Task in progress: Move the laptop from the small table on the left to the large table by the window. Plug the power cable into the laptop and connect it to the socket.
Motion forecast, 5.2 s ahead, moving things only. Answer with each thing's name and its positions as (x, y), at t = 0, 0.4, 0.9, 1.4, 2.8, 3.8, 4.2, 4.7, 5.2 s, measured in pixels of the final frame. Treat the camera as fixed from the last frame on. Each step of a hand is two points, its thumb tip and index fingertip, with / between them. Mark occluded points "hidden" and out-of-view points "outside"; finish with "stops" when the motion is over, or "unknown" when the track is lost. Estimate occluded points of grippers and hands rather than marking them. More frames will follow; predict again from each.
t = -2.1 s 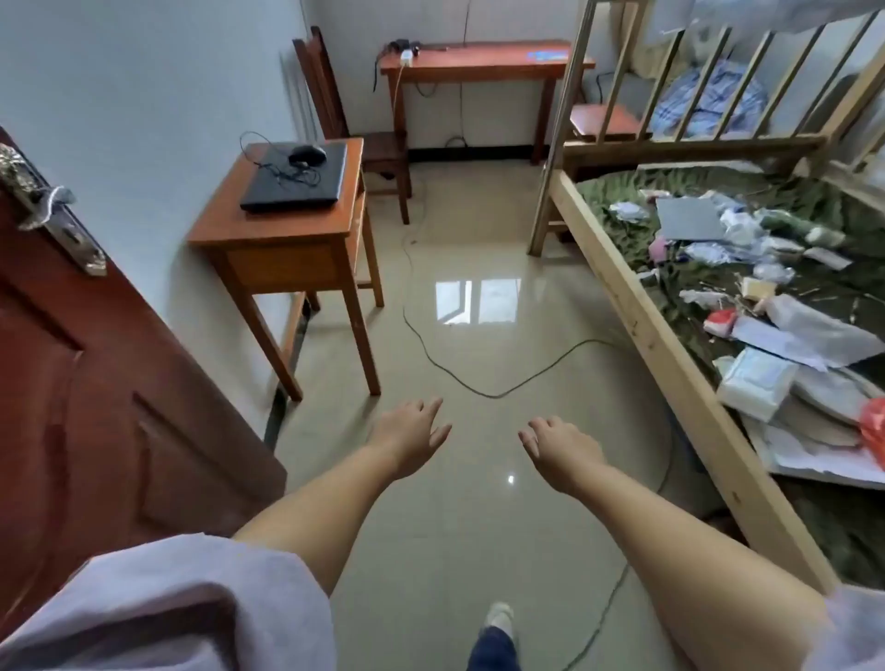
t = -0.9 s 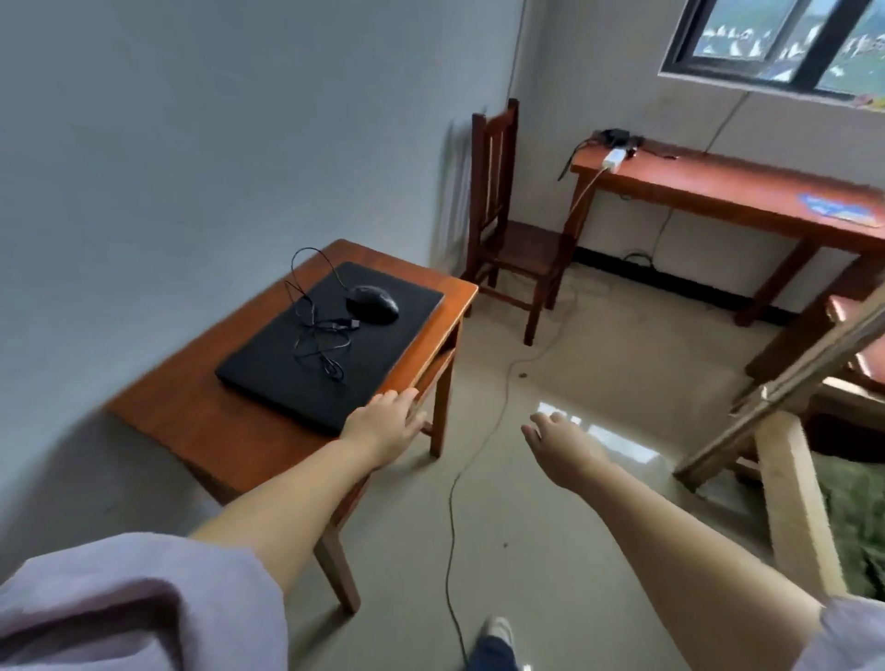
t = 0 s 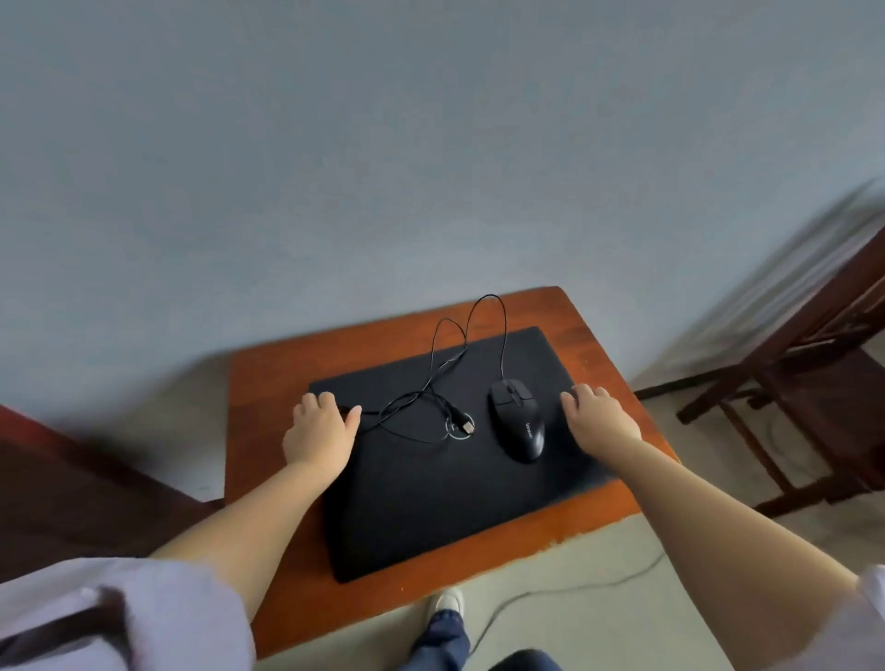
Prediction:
black laptop: (454, 445) (458, 442) (476, 420) (698, 474) outside outside outside outside outside
left hand: (354, 403)/(328, 411) (341, 415)/(303, 440) (364, 362)/(336, 383) (622, 348)/(574, 351) outside outside outside outside outside
right hand: (564, 391)/(574, 387) (559, 372)/(579, 387) (590, 363)/(600, 390) outside/(870, 550) outside outside outside outside outside

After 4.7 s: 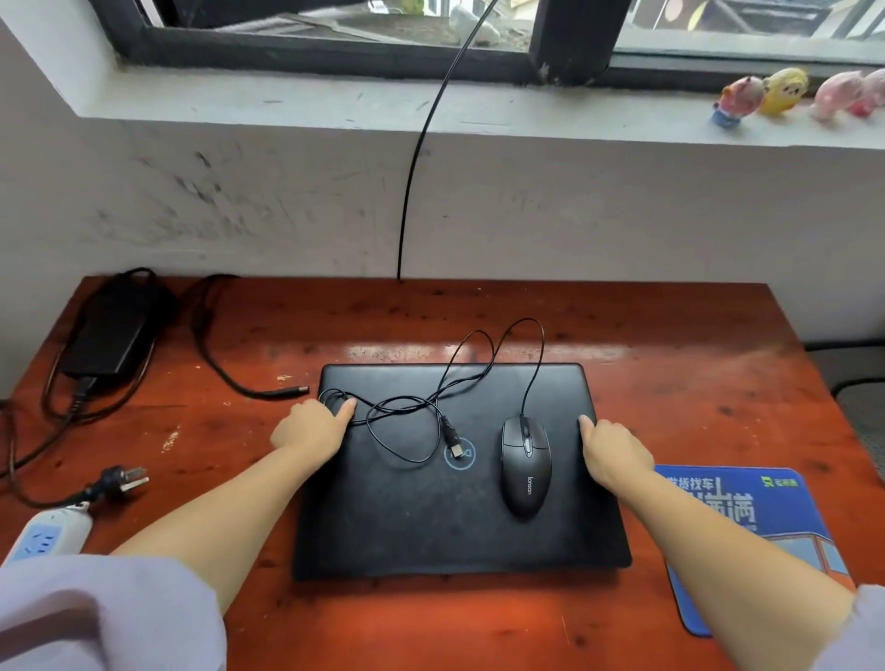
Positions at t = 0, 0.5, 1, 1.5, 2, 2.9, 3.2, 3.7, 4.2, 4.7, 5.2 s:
black laptop: (459, 465) (464, 466) (464, 466) (468, 468) (465, 469) (465, 450) (463, 453) (463, 456) (446, 453) stops
black charger cable with barrel connector: (277, 393) (277, 393) (282, 394) (294, 389) (288, 382) (309, 343) (315, 346) (316, 374) (321, 385) (287, 382) (287, 382)
black power cord with mains plug: (116, 481) (116, 481) (116, 481) (116, 481) (116, 481) (116, 481) (116, 481) (116, 481) (116, 481) (116, 481) (87, 497)
left hand: (349, 396)/(310, 415) (355, 428)/(350, 418) (277, 398)/(283, 371) (289, 394)/(287, 384) (283, 383)/(284, 379) (301, 338)/(315, 332) (304, 337)/(317, 338) (312, 371)/(312, 369) (318, 383)/(313, 375) (212, 472)/(221, 459) (89, 545)/(20, 528)
right hand: (589, 427)/(591, 419) (527, 344)/(523, 329) (336, 355)/(345, 361) (315, 357)/(345, 371) (310, 360)/(342, 387) (355, 293)/(380, 333) (351, 299)/(374, 340) (339, 329)/(359, 362) (346, 356)/(358, 360) (262, 402)/(257, 400) (92, 503)/(99, 480)

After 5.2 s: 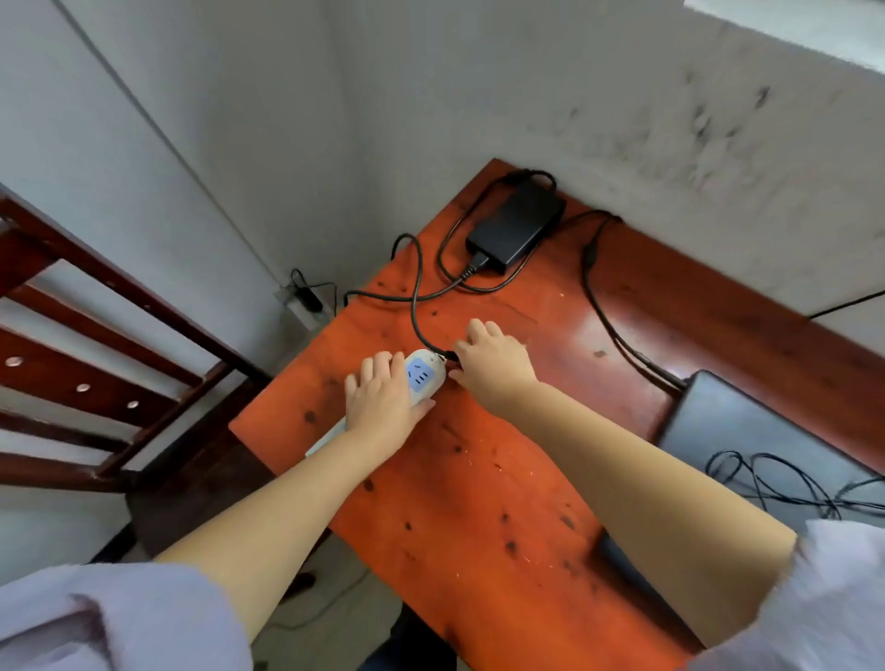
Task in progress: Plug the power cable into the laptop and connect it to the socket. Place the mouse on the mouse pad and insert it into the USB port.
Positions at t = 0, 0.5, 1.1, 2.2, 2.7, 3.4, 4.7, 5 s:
black power cord with mains plug: (451, 357) (432, 346) (414, 361) (411, 377) (428, 389) hidden hidden hidden
left hand: (434, 394)/(398, 348) (425, 400)/(388, 364) (422, 397)/(386, 360) (418, 401)/(387, 360) (628, 486)/(621, 472) (795, 526)/(835, 532) outside outside
right hand: (455, 366)/(462, 348) (439, 335)/(435, 328) (425, 352)/(413, 341) (425, 376)/(416, 350) (843, 536)/(815, 507) outside outside outside

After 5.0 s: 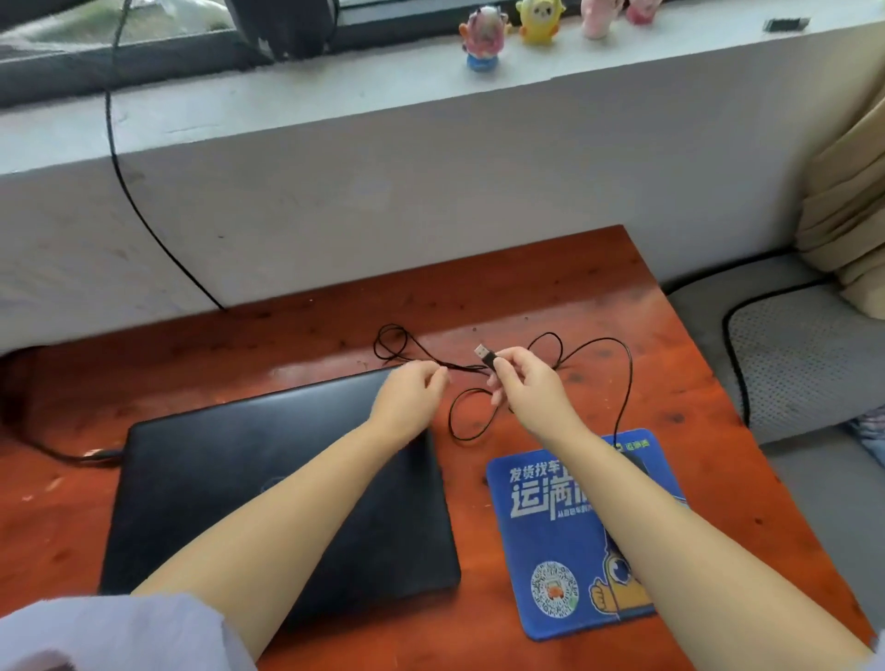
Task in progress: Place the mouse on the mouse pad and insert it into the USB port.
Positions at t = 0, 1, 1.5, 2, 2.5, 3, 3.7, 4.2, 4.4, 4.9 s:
left hand: (439, 371)/(445, 390) (400, 338)/(388, 360) (385, 329)/(373, 351) (387, 330)/(375, 351) (386, 332)/(374, 354) (392, 333)/(380, 352) (389, 331)/(377, 351) (390, 330)/(379, 352) stops
right hand: (495, 361)/(485, 371) (435, 375)/(434, 394) (418, 364)/(411, 385) (414, 365)/(415, 390) (413, 366)/(432, 382) (412, 369)/(424, 399) (418, 367)/(436, 401) (408, 363)/(424, 401) stops

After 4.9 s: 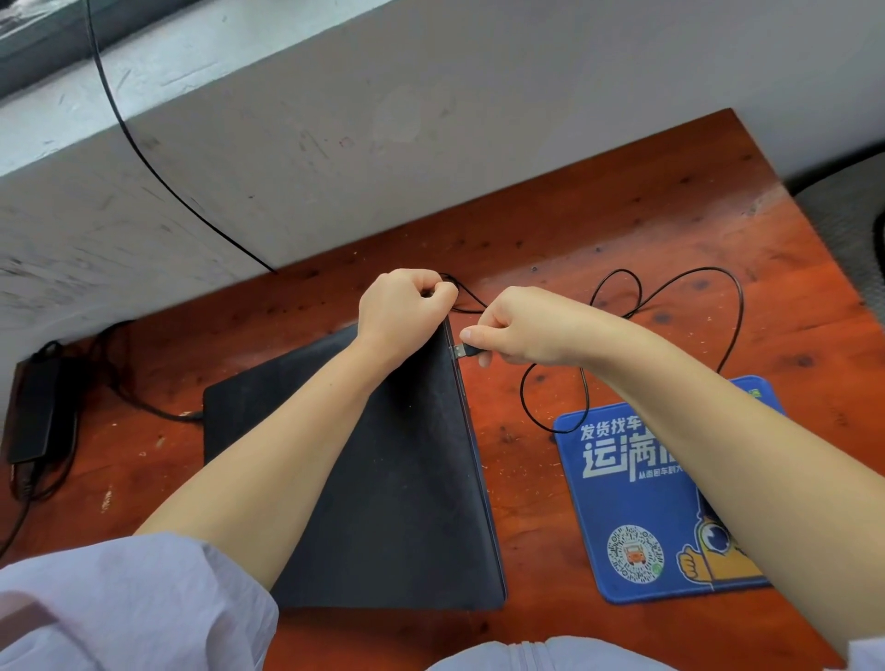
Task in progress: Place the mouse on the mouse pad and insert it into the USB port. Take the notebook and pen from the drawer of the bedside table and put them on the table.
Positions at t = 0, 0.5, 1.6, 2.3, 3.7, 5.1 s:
left hand: (437, 288)/(428, 312) (434, 286)/(421, 311) (468, 307)/(456, 329) (461, 315)/(453, 306) outside outside
right hand: (457, 326)/(483, 365) (478, 332)/(478, 346) (505, 366)/(493, 342) (520, 351)/(513, 327) outside outside

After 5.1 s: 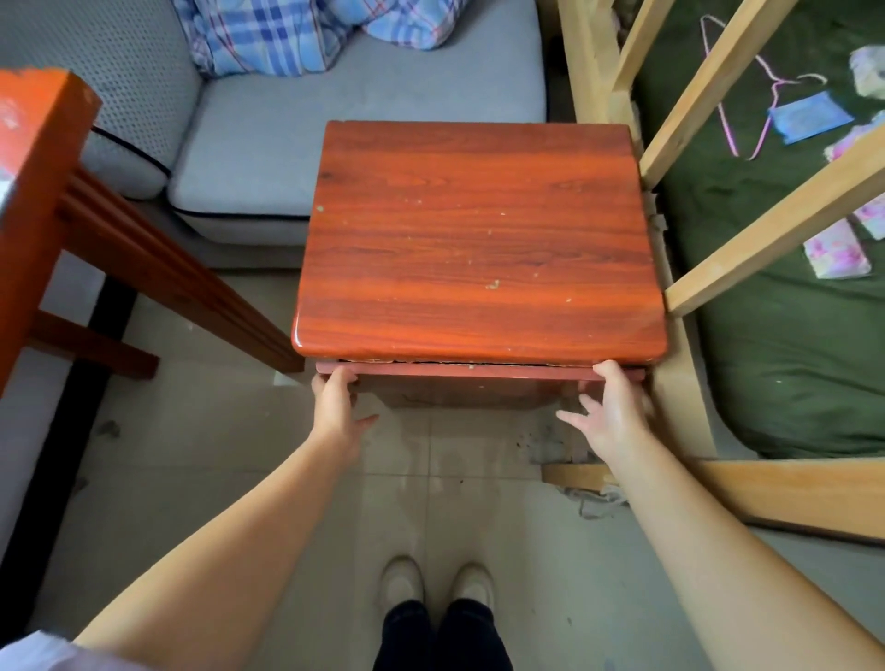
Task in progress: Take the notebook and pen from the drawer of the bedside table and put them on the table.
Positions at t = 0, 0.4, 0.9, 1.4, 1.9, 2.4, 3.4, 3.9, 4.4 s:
wooden drawer with red front: (478, 372) (478, 376) (475, 424) (473, 432) (474, 432) (469, 430) (469, 430) (469, 430) (475, 423)
gray notebook: hidden hidden (469, 400) (469, 400) (469, 400) (469, 400) (474, 418) (450, 635) (453, 530)
pen: hidden hidden (470, 444) (470, 444) (470, 444) (470, 444) (523, 392) (601, 484) (534, 518)
left hand: (354, 374)/(347, 367) (365, 360)/(346, 360) (358, 460)/(347, 458) (365, 482)/(365, 481) (367, 483)/(366, 477) (362, 465)/(334, 440) (425, 375)/(429, 387) (445, 564)/(427, 565) (436, 540)/(428, 524)
right hand: (587, 370)/(597, 371) (547, 363)/(552, 371) (541, 459)/(543, 456) (537, 482)/(540, 487) (539, 478)/(546, 475) (495, 458)/(485, 468) (534, 417)/(530, 403) (573, 496)/(548, 502) (521, 524)/(530, 493)

